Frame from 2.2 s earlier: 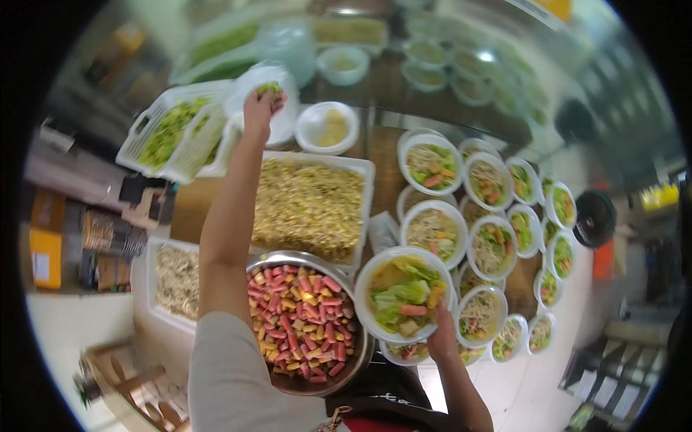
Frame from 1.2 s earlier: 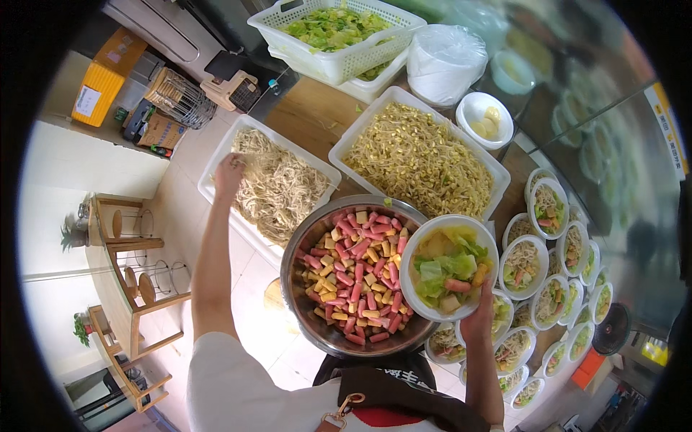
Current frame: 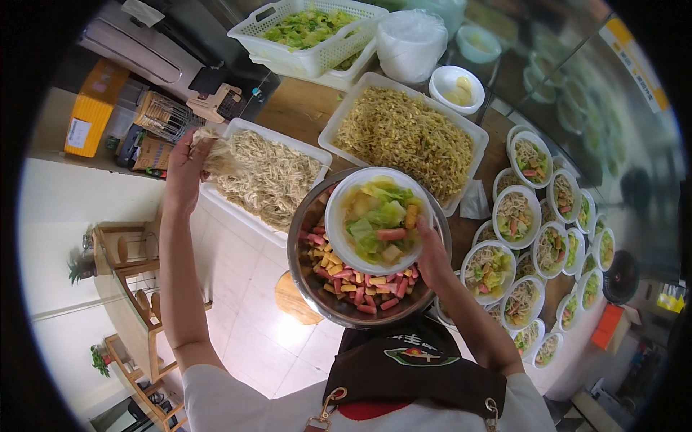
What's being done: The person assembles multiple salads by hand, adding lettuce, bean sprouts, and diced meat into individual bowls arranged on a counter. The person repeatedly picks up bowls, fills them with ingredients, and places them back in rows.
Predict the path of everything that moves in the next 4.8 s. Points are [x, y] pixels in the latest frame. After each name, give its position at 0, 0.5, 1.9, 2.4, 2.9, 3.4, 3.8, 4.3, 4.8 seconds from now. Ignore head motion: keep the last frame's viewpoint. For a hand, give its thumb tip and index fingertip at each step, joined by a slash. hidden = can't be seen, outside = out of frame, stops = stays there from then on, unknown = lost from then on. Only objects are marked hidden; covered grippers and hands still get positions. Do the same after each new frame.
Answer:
white salad bowl: [379, 220] [394, 236] [548, 292] [553, 296] stops
white salad bowl: [573, 251] [573, 251] [573, 251] [573, 251] [580, 252] [573, 283] [536, 296] [516, 286] [514, 281]
bunch of pale enoki strands: [216, 153] [385, 228] hidden hidden hidden hidden hidden hidden hidden
left hand: [207, 140]/[211, 128] [381, 222]/[388, 206] [506, 275]/[506, 272] [490, 277]/[492, 272] [467, 285]/[471, 278] [568, 303]/[577, 300] [527, 289]/[537, 282] [508, 283]/[522, 273] [516, 262]/[523, 250]
right hand: [424, 213]/[396, 208] [439, 230]/[405, 223] [553, 303]/[542, 298] [564, 278]/[562, 274] [566, 264]/[565, 267] [560, 300]/[563, 282] [522, 311]/[527, 295] [506, 301]/[508, 288] [507, 294]/[509, 282]

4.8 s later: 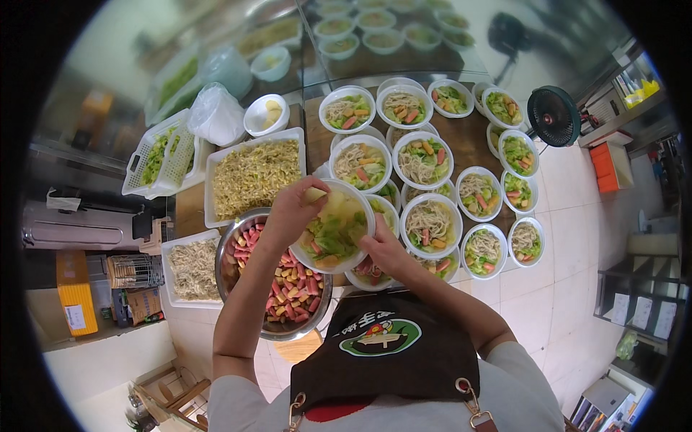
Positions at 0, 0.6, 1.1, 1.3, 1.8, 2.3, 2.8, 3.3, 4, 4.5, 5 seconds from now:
white salad bowl: [331, 226] [330, 228] [332, 218] [345, 219] [338, 207] [291, 223] [265, 233] [228, 258] [279, 241] [468, 138] [464, 142]
bunch of pale enoki strands: hidden hidden hidden hidden hidden [216, 252] [164, 263] [178, 266] hidden hidden hidden
pale yellow potato slice: [316, 194] [349, 221] [307, 178] [272, 132] hidden hidden hidden hidden hidden hidden hidden
left hand: [327, 209]/[327, 196] [344, 230]/[346, 210] [315, 172]/[314, 162] [269, 123]/[270, 121] [216, 201]/[215, 198] [222, 258]/[217, 251] [167, 261]/[165, 257] [171, 271]/[170, 259] [244, 196]/[243, 194] [253, 200]/[253, 196] [254, 221]/[255, 216]
right hand: [361, 237]/[362, 224] [357, 239]/[360, 227] [359, 228]/[361, 215] [370, 232]/[371, 214] [374, 224]/[372, 214] [331, 228]/[329, 219] [302, 231]/[299, 221] [253, 251]/[252, 241] [312, 248]/[311, 233] [478, 163]/[474, 163] [472, 156]/[470, 160]

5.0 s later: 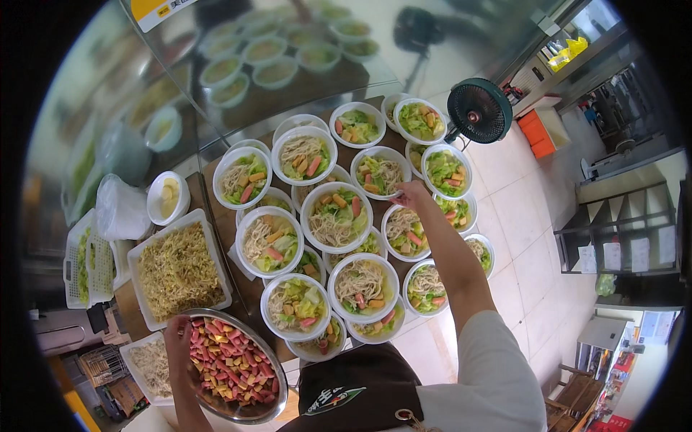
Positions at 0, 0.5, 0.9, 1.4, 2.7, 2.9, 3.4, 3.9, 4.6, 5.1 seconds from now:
white salad bowl: [357, 125] [357, 125] [358, 111] [290, 232] [264, 320] [269, 311] [275, 305] [219, 335] [214, 356] [216, 356]
pale yellow potato slice: hidden hidden hidden hidden [267, 310] [249, 282] hidden hidden hidden hidden
left hand: [187, 326]/[186, 320] [193, 345]/[191, 339] [201, 370]/[199, 365] [277, 280]/[278, 264] [260, 313]/[260, 301] [238, 280]/[240, 272] [159, 227]/[161, 227] [236, 343]/[229, 332] [239, 350]/[226, 327] [218, 343]/[206, 324]
right hand: [393, 183]/[392, 186] [379, 137]/[379, 138] [373, 124]/[374, 126] [334, 236]/[328, 224] [300, 321]/[293, 299] [307, 314]/[302, 297] [313, 307]/[311, 294] [257, 328]/[253, 316] [246, 348]/[240, 337] [248, 348]/[241, 335]

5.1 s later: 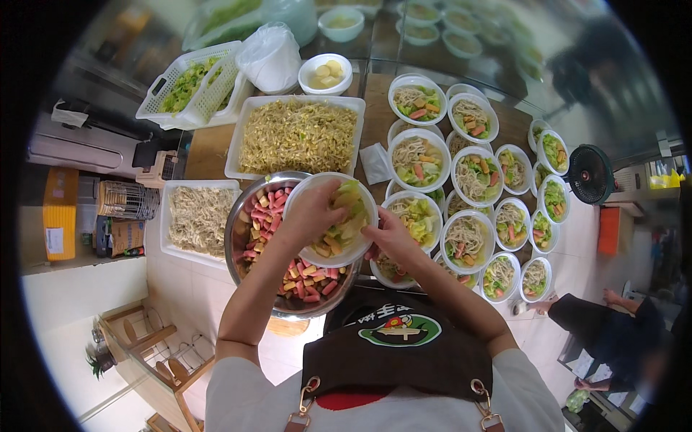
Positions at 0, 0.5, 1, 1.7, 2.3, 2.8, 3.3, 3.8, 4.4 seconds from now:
white salad bowl: [331, 219] [335, 229] [342, 223] [365, 208] [331, 177] [329, 185] [333, 200] [287, 200] [266, 213]
bunch of pale enoki strands: hidden hidden hidden hidden hidden hidden hidden [188, 228] [161, 228]
thin potato slices: hidden hidden hidden [329, 65] [323, 139] [311, 76] hidden hidden hidden
left hand: [344, 208]/[343, 185] [340, 213]/[342, 202] [331, 211]/[336, 195] [315, 62]/[316, 67] [309, 133]/[311, 132] [302, 78]/[305, 78] [224, 221]/[213, 211] [199, 231]/[197, 225] [163, 234]/[161, 225]
right hand: [363, 230]/[359, 217] [366, 237]/[361, 224] [373, 232]/[367, 219] [397, 228]/[394, 220] [366, 197]/[364, 191] [367, 204]/[366, 198] [376, 215]/[375, 209] [334, 206]/[334, 200] [309, 215]/[308, 207]

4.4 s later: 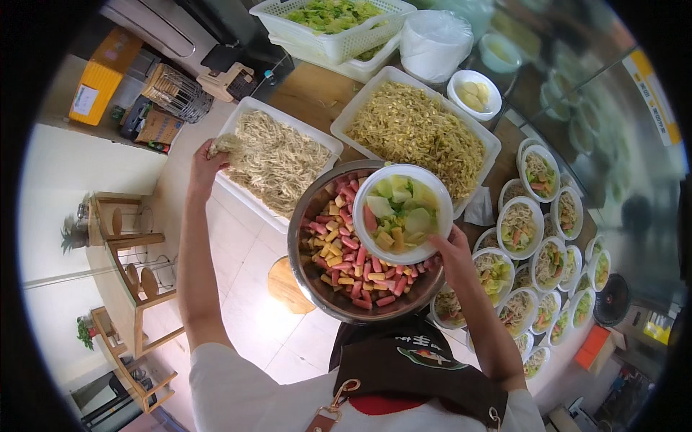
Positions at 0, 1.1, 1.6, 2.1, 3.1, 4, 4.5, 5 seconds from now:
white salad bowl: [402, 214] [532, 250] [588, 231] stops
white salad bowl: [600, 270] [600, 270] [600, 270] [600, 270] [560, 263] [523, 258] [516, 245] [512, 256]
pale yellow potato slice: hidden hidden hidden hidden hidden [527, 281] [520, 171] [472, 101]
left hand: [227, 155]/[228, 143] [477, 192]/[487, 191] [407, 235]/[410, 230] [415, 247]/[417, 238] [555, 297]/[560, 284] [530, 271]/[530, 261] [517, 158]/[515, 155] [472, 90]/[465, 92]
right hand: [431, 235]/[428, 224] [525, 275]/[521, 268] [580, 239]/[576, 237] [588, 248]/[587, 248] [569, 296]/[567, 291] [537, 288]/[536, 282] [529, 277]/[529, 274] [525, 287]/[525, 283]

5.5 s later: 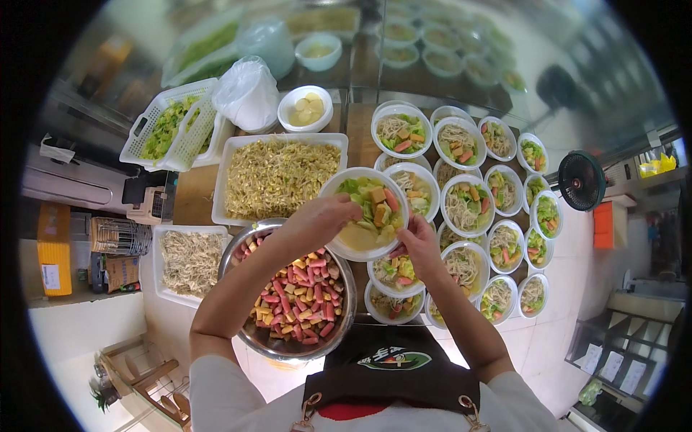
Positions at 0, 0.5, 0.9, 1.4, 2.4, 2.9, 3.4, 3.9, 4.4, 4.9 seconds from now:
white salad bowl: [362, 214] [337, 226] [331, 227] [323, 229] [286, 243] [265, 252] [256, 266] [278, 263] [385, 239] [514, 159]
bunch of pale enoki strands: hidden hidden hidden [191, 247] [177, 276] [152, 274] [250, 286] hidden hidden hidden
left hand: [349, 226]/[356, 218] [329, 253]/[334, 241] [204, 253]/[196, 243] [194, 250]/[195, 247] [181, 282]/[178, 273] [147, 283]/[146, 270] [235, 290]/[244, 275] [204, 279]/[207, 272] [173, 268]/[169, 256] [163, 282]/[162, 284]
right hand: [399, 229]/[398, 221] [375, 239]/[374, 230] [370, 238]/[369, 231] [361, 235]/[360, 232] [323, 240]/[323, 237] [302, 248]/[301, 242] [294, 259]/[294, 254] [317, 257]/[317, 253] [421, 256]/[419, 247] [520, 181]/[519, 182]

